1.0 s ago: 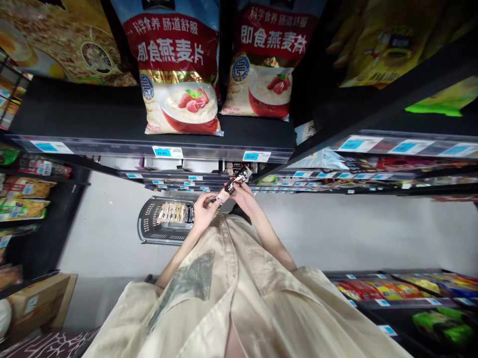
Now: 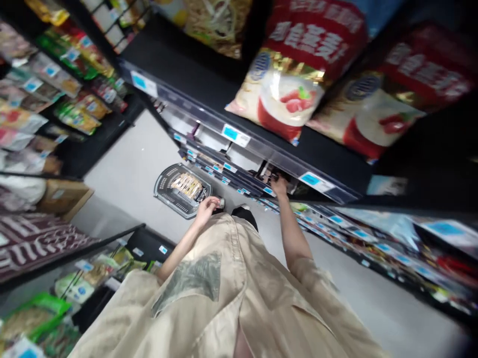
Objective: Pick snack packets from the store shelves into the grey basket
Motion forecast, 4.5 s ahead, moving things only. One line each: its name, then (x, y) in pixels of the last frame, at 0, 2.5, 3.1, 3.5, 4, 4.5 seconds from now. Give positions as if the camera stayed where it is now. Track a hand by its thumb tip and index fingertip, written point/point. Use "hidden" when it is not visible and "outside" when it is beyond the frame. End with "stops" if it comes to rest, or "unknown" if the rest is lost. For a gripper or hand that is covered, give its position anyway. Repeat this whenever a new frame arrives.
bunch of black stick packets: hidden hidden (196, 194) (185, 211) (207, 235) (263, 242)
left hand: (216, 204)/(218, 201) (190, 240)/(187, 235) (193, 234)/(190, 233) (177, 203)/(180, 199) (206, 231)/(203, 215) (239, 217)/(236, 213)

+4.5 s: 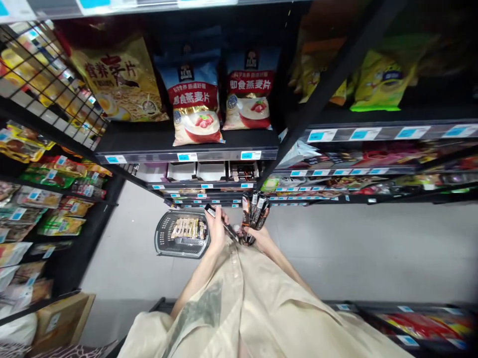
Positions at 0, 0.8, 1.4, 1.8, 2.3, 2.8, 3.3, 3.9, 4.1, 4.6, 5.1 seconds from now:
bunch of black stick packets: (253, 217) (276, 205) (287, 194) (306, 214) (297, 209) (283, 203) (291, 201) (297, 203) (307, 207) (302, 208) (281, 207)
black stick packet: (223, 224) (241, 197) (255, 196) (245, 171) (246, 171) hidden hidden hidden hidden hidden hidden
black stick packet: hidden hidden hidden hidden hidden (269, 202) (263, 198) (252, 185) (249, 169) (251, 168) hidden
left hand: (219, 204)/(220, 206) (239, 194)/(234, 195) (249, 197)/(247, 194) (238, 172)/(240, 170) (243, 177)/(245, 177) (275, 198)/(268, 196) (261, 188)/(252, 182) (254, 188)/(260, 187) (251, 167)/(251, 166) (253, 177)/(252, 177) (273, 201)/(267, 201)
right hand: (243, 228)/(243, 224) (267, 215)/(263, 215) (277, 203)/(273, 198) (293, 220)/(292, 215) (287, 215)/(285, 212) (274, 210)/(268, 209) (277, 208)/(278, 205) (284, 206)/(284, 206) (293, 209)/(293, 210) (290, 213)/(288, 211) (272, 216)/(267, 212)

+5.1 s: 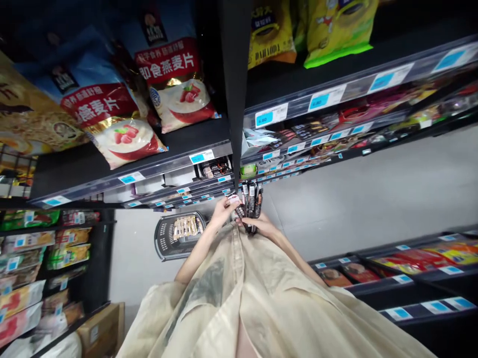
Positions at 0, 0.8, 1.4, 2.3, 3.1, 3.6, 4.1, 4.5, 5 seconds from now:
bunch of black stick packets: (252, 205) (285, 190) (285, 189) (288, 198) (276, 200) (273, 199) (273, 199) (273, 199) (288, 204)
black stick packet: (238, 209) (245, 208) (231, 197) (217, 166) hidden hidden hidden hidden hidden
black stick packet: hidden hidden hidden hidden (226, 188) (234, 197) (244, 200) (226, 191) (210, 169)
left hand: (240, 202)/(236, 201) (240, 224)/(236, 214) (223, 202)/(227, 197) (220, 167)/(221, 167) (216, 187)/(209, 185) (233, 219)/(226, 219) (238, 228)/(237, 227) (214, 193)/(210, 192) (203, 162)/(204, 164)
right hand: (242, 219)/(239, 212) (263, 196)/(269, 192) (266, 196)/(270, 192) (270, 204)/(272, 201) (257, 209)/(260, 206) (255, 209)/(259, 205) (255, 208)/(258, 205) (256, 208)/(259, 205) (270, 212)/(273, 210)

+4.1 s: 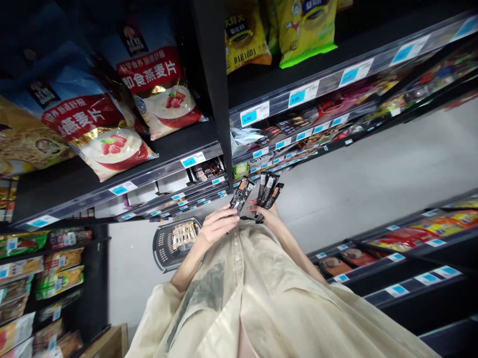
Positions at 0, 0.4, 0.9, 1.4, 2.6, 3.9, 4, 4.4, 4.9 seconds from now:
bunch of black stick packets: (267, 195) (267, 194) (282, 198) (264, 198) (281, 197) (285, 194) (287, 196) (279, 196) (247, 207)
black stick packet: (239, 198) (220, 192) (203, 172) hidden hidden hidden hidden hidden hidden
black stick packet: hidden hidden hidden hidden (240, 209) (205, 175) (206, 172) (209, 173) hidden
left hand: (236, 226)/(235, 225) (209, 195)/(205, 195) (195, 166)/(196, 168) (227, 190)/(228, 188) (234, 220)/(235, 222) (199, 184)/(201, 180) (198, 177)/(201, 173) (207, 176)/(210, 173) (242, 206)/(241, 200)
right hand: (251, 206)/(254, 202) (252, 205)/(255, 202) (266, 208)/(269, 205) (252, 210)/(252, 208) (258, 203)/(263, 203) (264, 199)/(267, 200) (267, 199)/(270, 200) (262, 200)/(264, 201) (238, 217)/(238, 221)

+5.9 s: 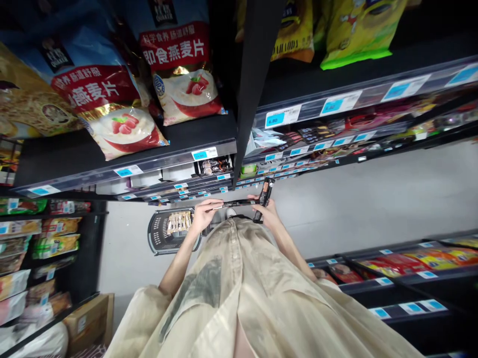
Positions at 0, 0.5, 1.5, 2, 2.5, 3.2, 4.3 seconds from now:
bunch of black stick packets: (264, 199) (265, 198) (281, 205) (269, 199) (244, 200) (235, 199) hidden
black stick packet: (232, 203) (237, 201) (217, 167) (218, 166) hidden hidden hidden
left hand: (220, 206)/(223, 205) (227, 208)/(228, 199) (213, 170)/(217, 161) (221, 185)/(224, 178) (239, 209)/(241, 211) (226, 209)/(228, 203) (198, 238)/(200, 235)
right hand: (249, 202)/(256, 200) (251, 198)/(255, 199) (270, 200)/(272, 203) (271, 194)/(263, 195) (254, 191)/(244, 191) (243, 199)/(237, 190) unknown

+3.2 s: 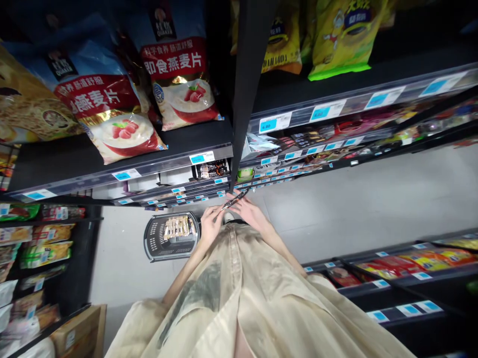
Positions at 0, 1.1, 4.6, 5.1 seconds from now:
left hand: (223, 212)/(226, 206) (195, 242)/(198, 239) (196, 274)/(194, 274) (160, 280)/(165, 260)

